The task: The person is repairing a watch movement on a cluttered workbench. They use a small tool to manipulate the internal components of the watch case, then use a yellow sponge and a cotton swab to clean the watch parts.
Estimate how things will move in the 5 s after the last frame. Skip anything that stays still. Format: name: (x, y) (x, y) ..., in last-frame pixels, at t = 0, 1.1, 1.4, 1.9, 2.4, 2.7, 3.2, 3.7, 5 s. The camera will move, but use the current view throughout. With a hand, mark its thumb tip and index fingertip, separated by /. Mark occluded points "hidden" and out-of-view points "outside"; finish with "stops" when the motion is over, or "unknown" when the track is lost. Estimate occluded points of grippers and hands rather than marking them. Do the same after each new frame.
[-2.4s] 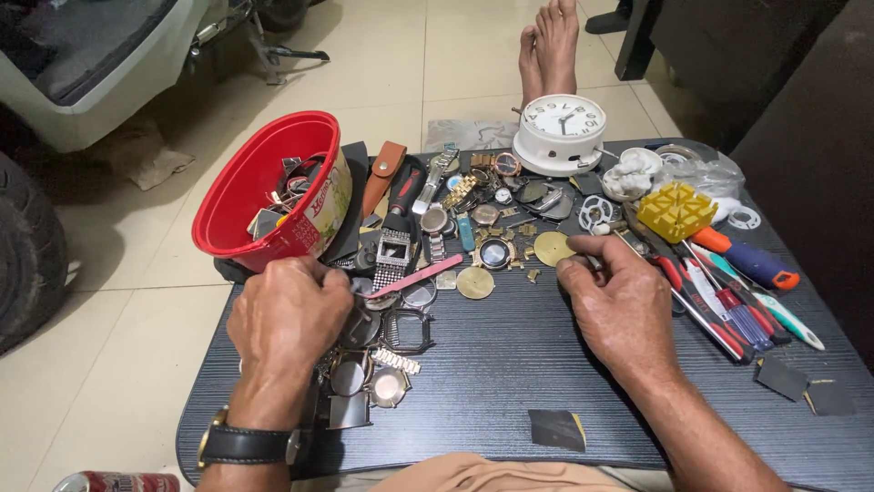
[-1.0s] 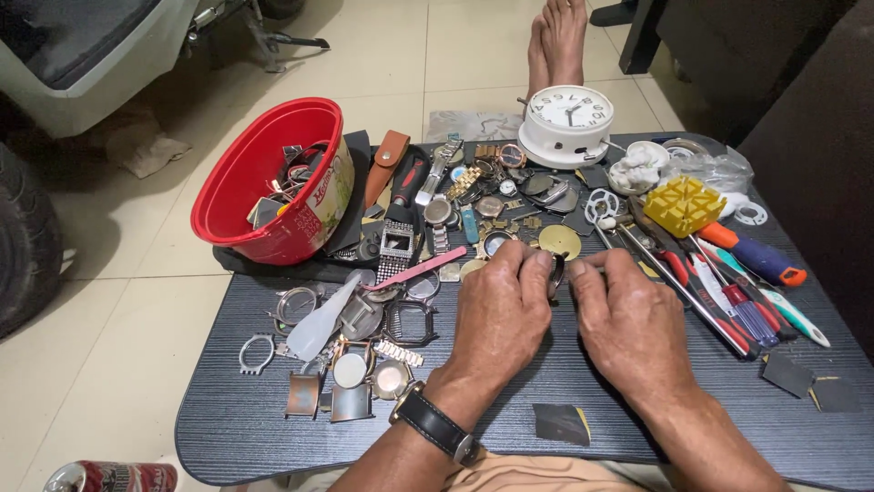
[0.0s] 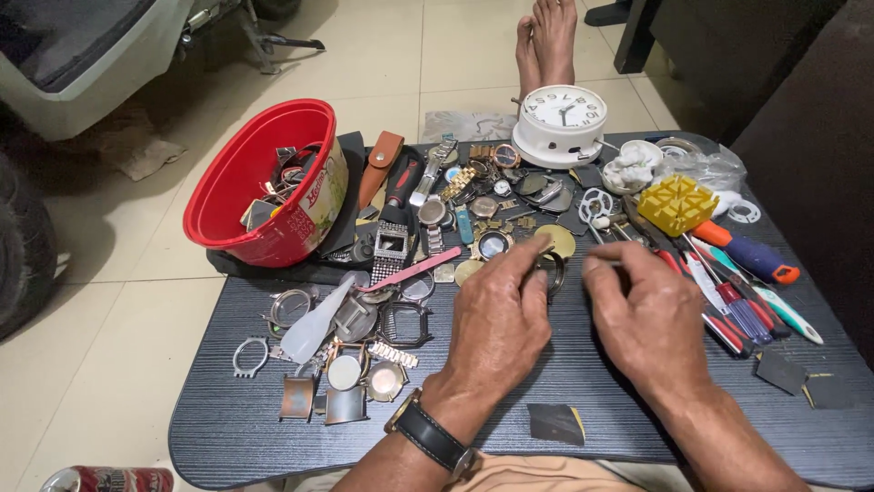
yellow plastic block: (676, 205) (676, 205) (676, 205) (674, 186) (659, 190) (654, 190) (597, 247) (598, 228) (662, 193)
thin metal needle file: hidden hidden hidden hidden (656, 312) (661, 315) (645, 301) (627, 287) (616, 277)
small metal watchmaker's hammer: (601, 230) (608, 232) (605, 220) (600, 216) (674, 333) (677, 330) (659, 290) (639, 243) (609, 235)
left hand: (532, 275)/(545, 232) (544, 276)/(540, 250) (544, 276)/(543, 248) (543, 277)/(541, 249) (543, 277)/(541, 251) (543, 277)/(541, 249) (547, 274)/(543, 248) (545, 270)/(548, 241) (552, 280)/(538, 228)
right hand: (594, 268)/(586, 258) (631, 260)/(646, 281) (595, 253)/(599, 242) (620, 236)/(615, 224) (614, 248)/(613, 255) (617, 239)/(626, 261) (621, 274)/(611, 262) (650, 254)/(648, 241) (688, 206)/(711, 157)

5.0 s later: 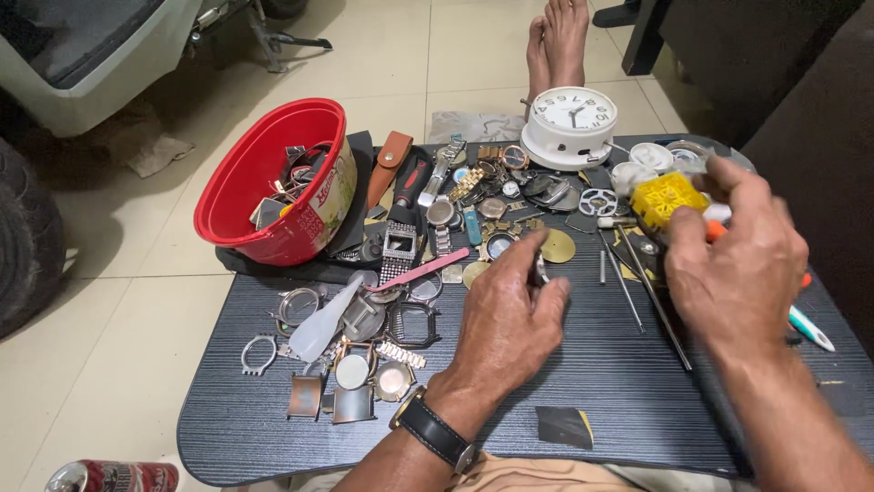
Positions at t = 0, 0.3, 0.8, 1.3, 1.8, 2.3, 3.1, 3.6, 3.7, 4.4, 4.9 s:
black round watch case: (541, 269) (543, 272) (554, 275) (561, 278) stops
thin metal needle file: (621, 283) (604, 241) (607, 243) (597, 243) (581, 279) (606, 263) (613, 268) (580, 284) stops
left hand: (557, 285)/(544, 233) (545, 285)/(549, 238) (539, 278)/(545, 255) (550, 275)/(553, 269) (551, 272)/(556, 265) (546, 273)/(551, 267) (545, 278)/(546, 277) stops
right hand: (694, 212)/(718, 163) (605, 261)/(602, 261) (601, 262)/(592, 268) (617, 252)/(614, 259) (600, 261)/(593, 273) (585, 266)/(594, 288) (591, 273)/(596, 296) (593, 284)/(596, 305) (597, 282)/(602, 302) stops

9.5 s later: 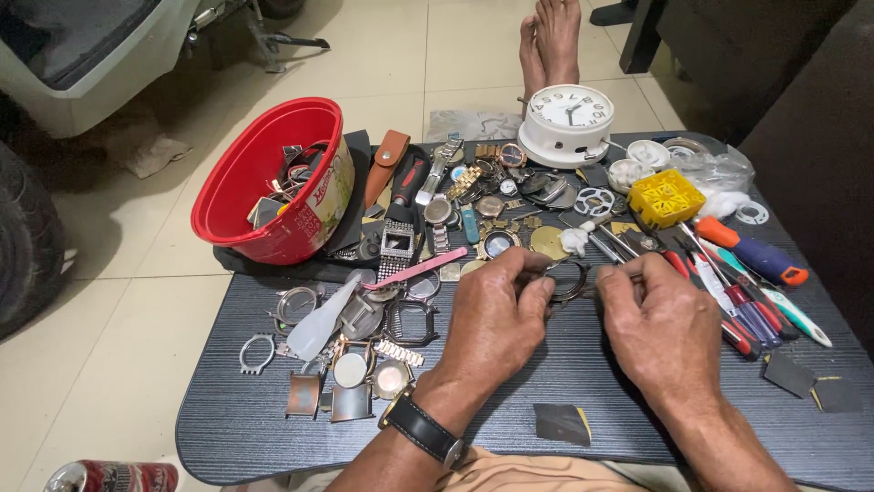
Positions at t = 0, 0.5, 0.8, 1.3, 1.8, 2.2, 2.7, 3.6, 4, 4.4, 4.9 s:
thin metal needle file: (591, 286) (585, 285) (585, 288) (584, 283) (580, 285) (582, 283) (617, 269) (582, 282) (577, 290) (579, 287) (573, 294)
left hand: (543, 289)/(549, 271) (544, 286)/(546, 270) (544, 287)/(547, 272) (541, 285)/(546, 271) (540, 286)/(543, 272) (536, 286)/(540, 270) (552, 277)/(554, 270) (544, 269)/(547, 279) stops
right hand: (608, 273)/(614, 299) (598, 277)/(607, 305) (595, 281)/(604, 307) (594, 280)/(601, 305) (590, 279)/(600, 308) (595, 278)/(599, 304) (590, 264)/(595, 281) (596, 266)/(604, 295) (593, 274)/(602, 304) (594, 270)/(604, 299) (583, 281)/(592, 308)

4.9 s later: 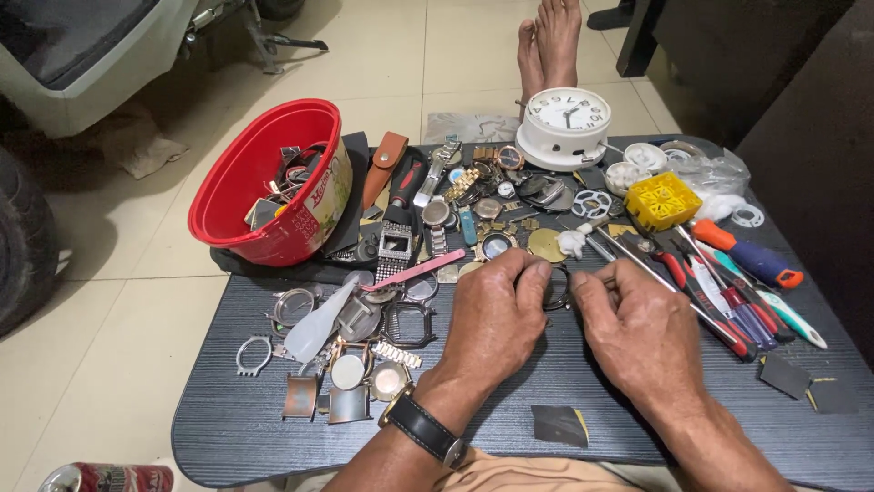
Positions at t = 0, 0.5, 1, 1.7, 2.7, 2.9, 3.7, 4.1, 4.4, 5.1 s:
right hand: (582, 282)/(591, 309) (583, 290)/(595, 317) (588, 285)/(598, 317) (599, 277)/(607, 304) (597, 282)/(605, 313) (593, 282)/(600, 315) (583, 283)/(597, 316) (596, 279)/(603, 311) (592, 279)/(603, 307) (601, 276)/(608, 306)

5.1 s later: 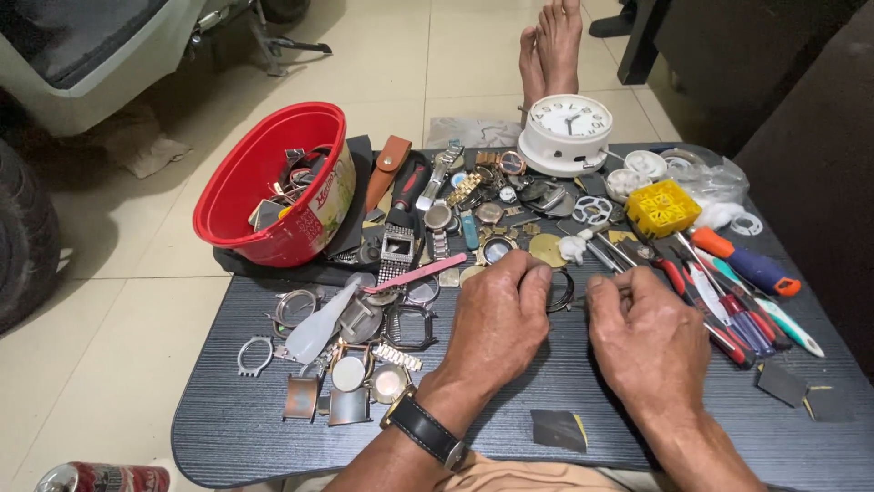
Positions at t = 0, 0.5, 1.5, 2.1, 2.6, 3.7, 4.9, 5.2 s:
thin metal needle file: (579, 301) (568, 303) (574, 303) (579, 301) (577, 300) (606, 294) (578, 298) (579, 298)
right hand: (602, 283)/(608, 313) (580, 288)/(592, 319) (592, 287)/(600, 316) (597, 286)/(604, 313) (597, 286)/(607, 316) (583, 290)/(592, 327) (596, 288)/(607, 314) (595, 289)/(603, 313)

